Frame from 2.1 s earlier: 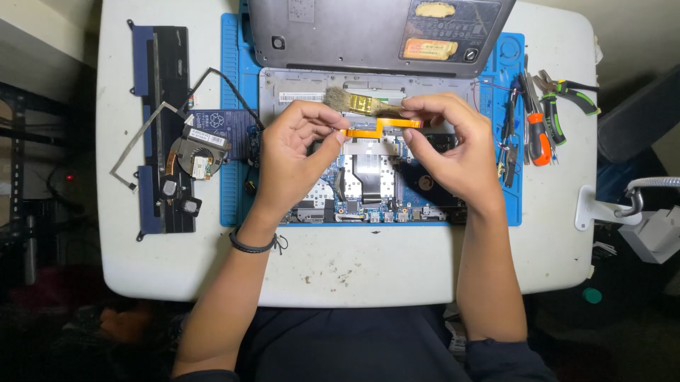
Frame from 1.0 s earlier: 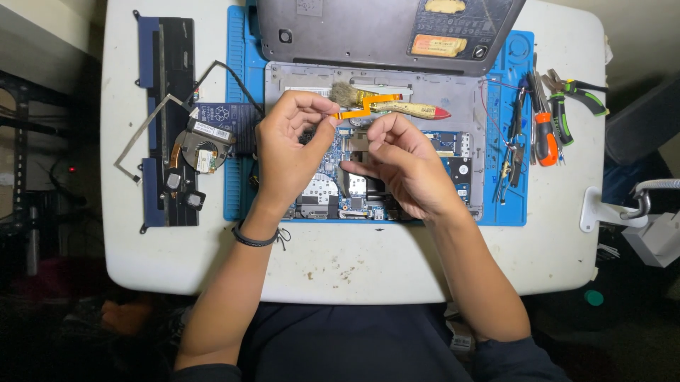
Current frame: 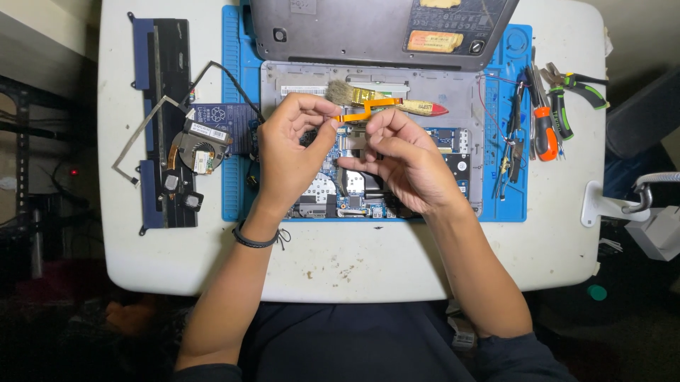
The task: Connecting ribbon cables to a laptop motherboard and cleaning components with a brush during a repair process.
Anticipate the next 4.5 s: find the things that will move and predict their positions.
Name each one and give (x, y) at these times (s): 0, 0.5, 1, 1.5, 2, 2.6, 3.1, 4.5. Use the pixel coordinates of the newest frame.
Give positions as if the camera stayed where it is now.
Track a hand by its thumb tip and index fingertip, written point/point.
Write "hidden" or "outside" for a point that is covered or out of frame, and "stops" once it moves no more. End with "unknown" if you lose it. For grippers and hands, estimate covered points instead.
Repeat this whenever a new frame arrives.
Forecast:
orange flat ribbon cable: (368, 110) (368, 112) (361, 134) (360, 137) (359, 138) (358, 140) (367, 133) (353, 145)
left hand: (334, 118)/(333, 108) (335, 120)/(334, 111) (353, 134)/(351, 122) (353, 139)/(353, 123) (354, 142)/(353, 127) (341, 138)/(351, 125) (356, 141)/(356, 122) (342, 143)/(348, 135)
right hand: (372, 139)/(366, 128) (373, 138)/(368, 127) (370, 135)/(361, 121) (366, 139)/(361, 133) (367, 141)/(360, 136) (366, 142)/(360, 137) (365, 139)/(368, 131) (356, 141)/(357, 134)

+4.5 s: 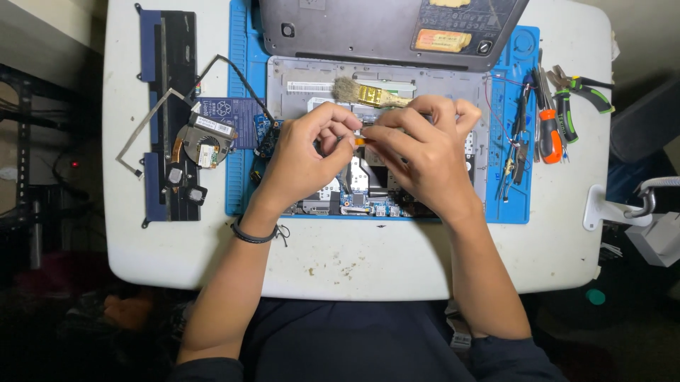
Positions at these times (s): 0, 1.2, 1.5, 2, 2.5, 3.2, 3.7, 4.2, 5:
orange flat ribbon cable: (361, 141) (358, 140) (362, 141) (363, 144) (365, 144) (369, 147) (367, 150) (362, 146) (351, 154)
left hand: (350, 139)/(356, 132) (354, 144)/(353, 139) (351, 145)/(353, 138) (352, 144)/(353, 143) (356, 144)/(361, 140) (358, 143)/(359, 140) (357, 146)/(359, 144) (337, 136)/(350, 131) (335, 147)/(341, 143)
right hand: (364, 137)/(365, 131) (364, 139)/(365, 133) (366, 146)/(366, 139) (366, 150)/(363, 144) (374, 148)/(368, 146) (369, 156)/(370, 150) (366, 156)/(368, 154) (370, 151)/(369, 148) (368, 154)/(363, 155)

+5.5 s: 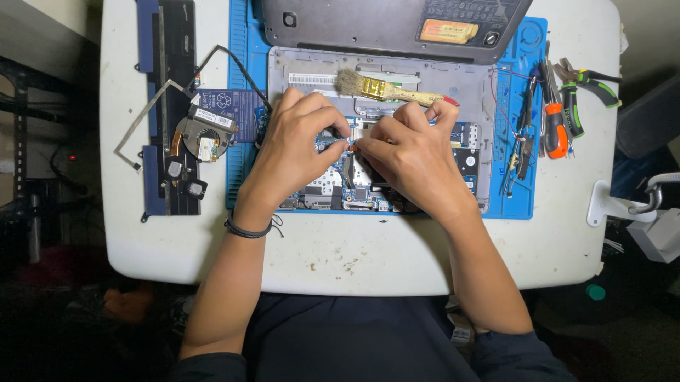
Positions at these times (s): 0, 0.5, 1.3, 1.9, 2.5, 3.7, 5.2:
orange flat ribbon cable: (353, 147) (350, 147) (351, 149) (397, 140) (412, 136) (415, 136) (389, 137)
left hand: (343, 143)/(345, 138) (343, 143)/(346, 139) (343, 139)/(345, 136) (396, 147)/(403, 130) (407, 137)/(408, 134) (404, 139)/(409, 133) (409, 140)/(415, 133)
right hand: (370, 146)/(368, 149) (365, 145)/(364, 148) (360, 148)/(363, 145) (424, 140)/(423, 132) (428, 134)/(431, 131) (427, 135)/(428, 139) (419, 141)/(422, 136)

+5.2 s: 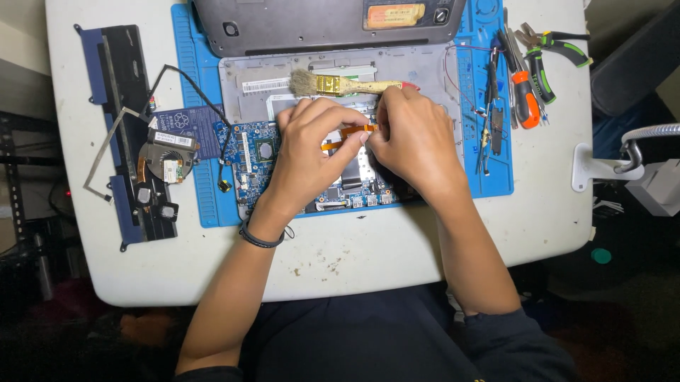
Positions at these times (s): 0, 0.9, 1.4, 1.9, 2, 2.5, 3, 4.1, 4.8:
orange flat ribbon cable: (348, 133) (377, 128) (375, 131) (375, 131) (375, 132) (374, 131) (375, 132) (376, 132) (347, 138)
left hand: (364, 134)/(368, 126) (365, 129)/(368, 131) (363, 130)/(366, 133) (361, 130)/(364, 133) (361, 130)/(365, 132) (361, 130)/(365, 132) (366, 130)/(366, 134) (371, 131)/(369, 134) (339, 141)/(341, 140)
right hand: (383, 131)/(385, 126) (396, 128)/(387, 127) (389, 126)/(386, 125) (387, 130)/(385, 126) (387, 129)/(386, 127) (388, 129)/(389, 128) (389, 128)/(388, 126) (385, 130)/(392, 125) (374, 135)/(372, 132)

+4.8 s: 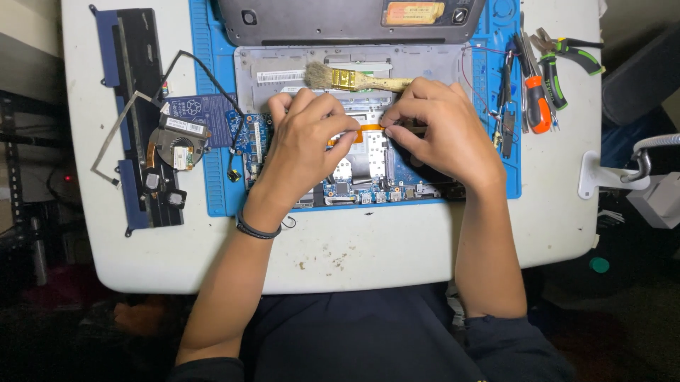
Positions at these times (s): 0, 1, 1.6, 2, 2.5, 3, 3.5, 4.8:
orange flat ribbon cable: (361, 132) (356, 131) (380, 128) (365, 129) (366, 128) (359, 132) (335, 142) (345, 135)
left hand: (353, 135)/(356, 133) (330, 132)/(345, 136) (360, 146)/(366, 131) (364, 151)/(374, 135) (364, 148)/(375, 135) (312, 129)/(326, 135) (314, 145)/(323, 140) (319, 150)/(316, 140)
right hand: (388, 130)/(387, 127) (394, 120)/(389, 123) (406, 124)/(399, 128) (413, 118)/(404, 120) (409, 121)/(405, 117) (397, 125)/(406, 119) (346, 150)/(346, 141) (352, 114)/(348, 97)

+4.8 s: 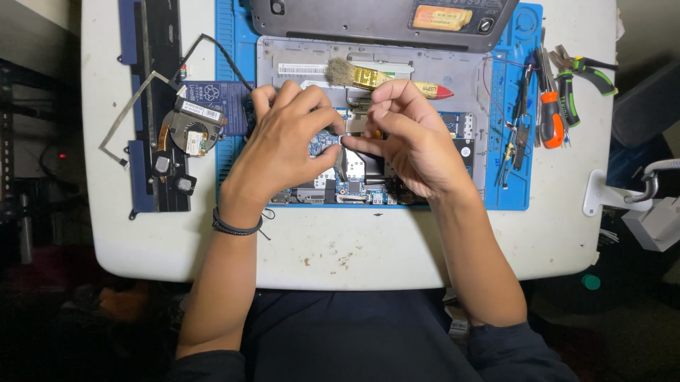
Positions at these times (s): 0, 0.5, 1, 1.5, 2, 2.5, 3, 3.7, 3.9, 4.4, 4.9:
orange flat ribbon cable: (368, 135) (361, 135) (366, 135) (364, 136) (351, 140) (349, 141) (362, 136) (350, 141) stops
right hand: (377, 114)/(374, 97) (378, 115)/(373, 97) (381, 116)/(376, 95) (377, 122)/(372, 96) (385, 114)/(386, 93) (368, 123)/(370, 100) (373, 119)/(376, 91) (358, 143)/(359, 138) stops

